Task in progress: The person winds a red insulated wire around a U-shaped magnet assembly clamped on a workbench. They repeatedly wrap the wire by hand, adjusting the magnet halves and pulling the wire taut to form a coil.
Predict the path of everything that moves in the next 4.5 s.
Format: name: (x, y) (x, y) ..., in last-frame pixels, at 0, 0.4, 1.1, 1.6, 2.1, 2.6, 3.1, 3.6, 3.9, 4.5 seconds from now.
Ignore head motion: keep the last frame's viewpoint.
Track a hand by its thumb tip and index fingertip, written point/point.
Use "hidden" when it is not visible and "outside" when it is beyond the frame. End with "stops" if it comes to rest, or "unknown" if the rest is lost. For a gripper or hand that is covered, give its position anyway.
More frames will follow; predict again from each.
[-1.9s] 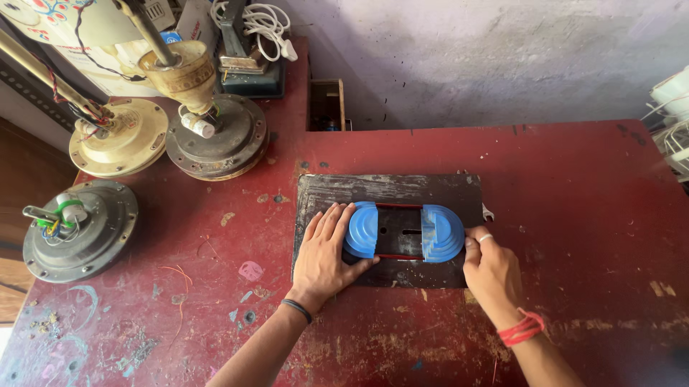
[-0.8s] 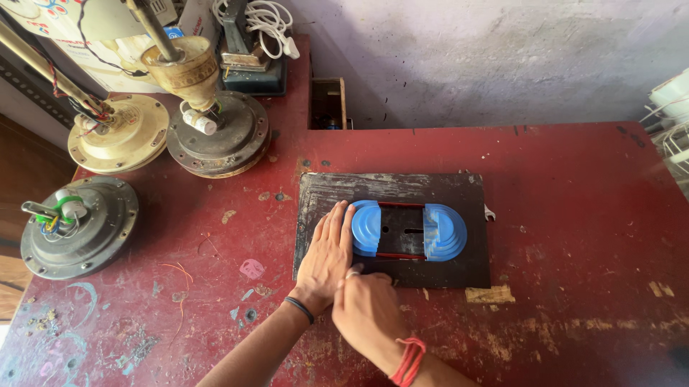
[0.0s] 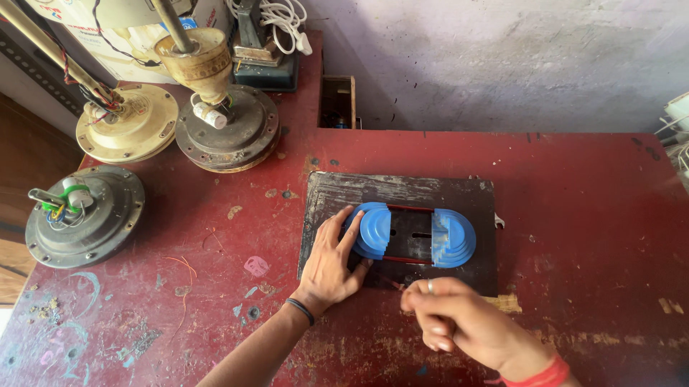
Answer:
black winding board with two blue stepped formers: (401, 233) (404, 234) (400, 235) (400, 234) (400, 237) (414, 243) (414, 243) (414, 243) (414, 243) (414, 232)
red insulated wire: (394, 263) (406, 248) (407, 234) (407, 235) stops
left hand: (366, 262)/(359, 211) (351, 260)/(355, 217) (339, 240)/(345, 214) (338, 236)/(341, 217) (338, 235)/(340, 221) (471, 343)/(464, 347) outside (553, 380)/(538, 378) (363, 182)/(363, 189) (341, 209)/(354, 192)
right hand: (415, 295)/(408, 311) (432, 239)/(426, 234) (382, 181)/(404, 177) (418, 197)/(433, 195) (465, 214)/(472, 220) (470, 208)/(476, 216) (469, 210)/(474, 219) (469, 210)/(474, 217) (469, 212)/(475, 219) (480, 233)/(471, 217)

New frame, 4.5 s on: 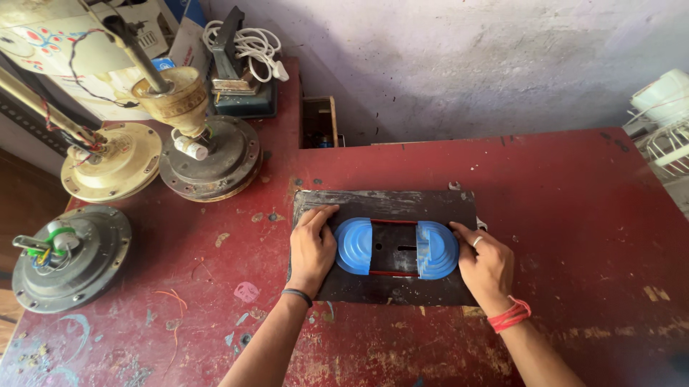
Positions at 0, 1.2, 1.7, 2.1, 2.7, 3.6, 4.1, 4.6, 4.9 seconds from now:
red insulated wire: (393, 249) (394, 271) (392, 271) (392, 273) (384, 274) (388, 245) (394, 245) stops
left hand: (323, 225)/(335, 207) (339, 275)/(346, 217) (370, 282)/(337, 215) (371, 276)/(339, 219) (359, 277)/(347, 220) (324, 253)/(331, 221) (325, 239)/(328, 232) (326, 237)/(330, 229) (324, 232)/(330, 226)
right hand: (464, 238)/(453, 222) (423, 291)/(432, 278) (358, 294)/(372, 278) (326, 319)/(355, 299) (403, 308)/(401, 318) (366, 212)/(367, 206) (381, 194)/(400, 189) (425, 211)/(431, 208) (447, 214)/(448, 212)

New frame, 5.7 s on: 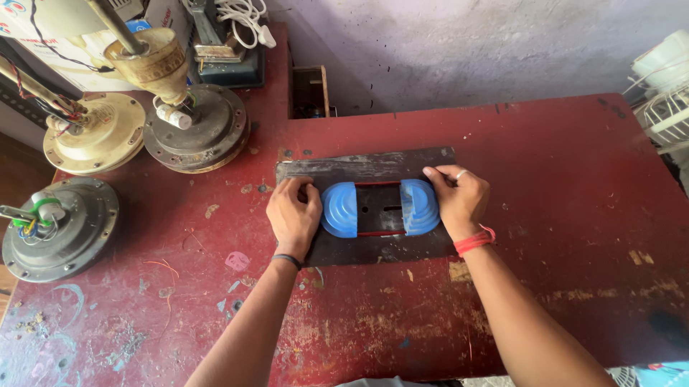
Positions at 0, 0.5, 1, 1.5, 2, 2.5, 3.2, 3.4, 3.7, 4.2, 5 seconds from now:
black winding board with two blue stepped formers: (370, 207) (362, 201) (363, 199) (363, 197) (362, 201) stops
red insulated wire: (380, 210) (372, 203) (375, 223) (375, 222) (372, 227) (370, 224) (368, 226) (366, 225) (357, 233) (357, 200) (375, 205)
left hand: (309, 185)/(309, 182) (301, 189)/(302, 185) (304, 192)/(306, 189) (315, 210)/(312, 187) (345, 238)/(314, 179) (324, 227)/(311, 182) (327, 231)/(311, 182) (335, 237)/(309, 182) (323, 235)/(310, 185) (305, 218)/(305, 190) (301, 210)/(303, 202)
right hand: (429, 167)/(436, 168) (425, 170)/(427, 166) (429, 216)/(433, 205) (384, 238)/(392, 224) (339, 258)/(344, 253) (307, 261)/(324, 267) (294, 265)/(322, 258) (309, 258)/(327, 240) (374, 258)/(379, 274) (359, 165)/(362, 161) (381, 167)/(403, 166)

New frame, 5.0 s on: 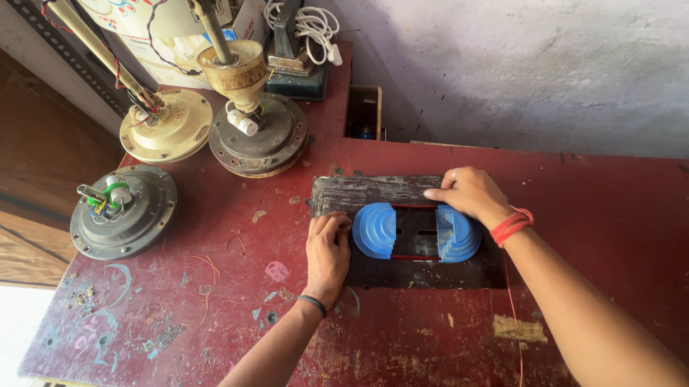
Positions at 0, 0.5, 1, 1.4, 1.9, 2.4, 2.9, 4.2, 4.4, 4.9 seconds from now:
red insulated wire: (416, 232) (412, 231) (412, 252) (412, 253) (414, 254) (413, 253) (409, 233) stops
left hand: (344, 228)/(347, 221) (344, 228)/(350, 213) (362, 255)/(362, 203) (389, 275)/(363, 203) (393, 262)/(361, 205) (379, 264)/(364, 207) (355, 246)/(355, 206) (350, 239)/(357, 210) (351, 236)/(349, 207) (354, 240)/(357, 204)
right hand: (428, 195)/(450, 196) (478, 220)/(474, 215) (444, 269)/(451, 258) (393, 276)/(407, 266) (345, 301)/(374, 289) (348, 294)/(365, 278) (435, 243)/(425, 251) (380, 141)/(405, 147) (386, 148)/(407, 150) (471, 201)/(469, 188)

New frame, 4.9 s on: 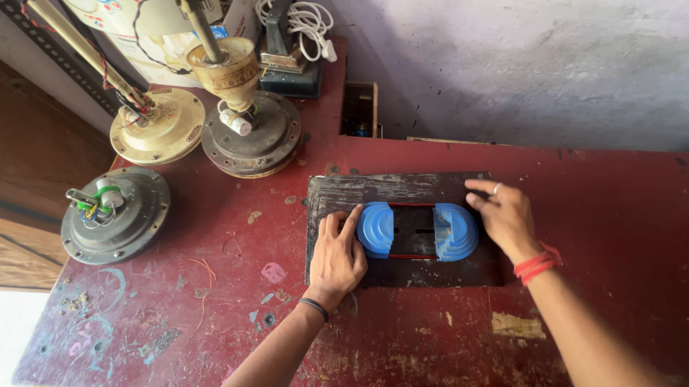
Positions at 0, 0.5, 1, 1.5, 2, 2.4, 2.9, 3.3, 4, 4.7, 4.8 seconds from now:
red insulated wire: (412, 231) (412, 254) (411, 257) (412, 258) (406, 264) (411, 242) (410, 254) (408, 251) (405, 250) (416, 235) (416, 235)
left hand: (354, 243)/(357, 205) (354, 241)/(359, 206) (389, 281)/(356, 208) (389, 263)/(358, 209) (375, 262)/(360, 209) (373, 264)/(360, 215) (356, 262)/(356, 214) (343, 244)/(337, 218) (342, 245)/(339, 238) (344, 234)/(351, 224) (345, 240)/(353, 220)
right hand: (473, 200)/(471, 187) (471, 269)/(472, 257) (390, 282)/(404, 268) (353, 286)/(362, 280) (441, 284)/(430, 296) (441, 233)/(438, 234) (369, 186)/(369, 182) (325, 172)/(331, 170) (311, 179)/(314, 176) (397, 181)/(413, 174) (410, 184)/(425, 179)

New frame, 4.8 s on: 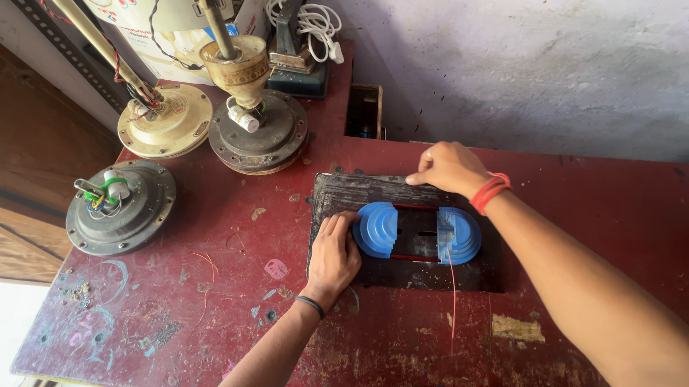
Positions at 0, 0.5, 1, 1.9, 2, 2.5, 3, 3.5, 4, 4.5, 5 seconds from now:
red insulated wire: (417, 234) (417, 233) (416, 230) (413, 253) (414, 253) (415, 254) (416, 254) (408, 262) (418, 221) (416, 232) (414, 232)
left hand: (348, 236)/(356, 216) (387, 260)/(369, 200) (387, 260)/(369, 201) (391, 262)/(366, 201) (391, 259)/(367, 201) (400, 273)/(362, 204) (392, 261)/(362, 205) (361, 251)/(368, 209) (348, 227)/(355, 207) (346, 222)/(347, 209) (350, 218)/(346, 215)
right hand: (411, 183)/(426, 179) (458, 162)/(462, 172) (478, 189)/(483, 191) (446, 277)/(454, 259) (431, 279)/(441, 261) (377, 286)/(398, 264) (346, 305)/(373, 283) (430, 300)/(422, 312) (441, 184)/(442, 178) (420, 156)/(432, 157) (435, 181)/(450, 185)

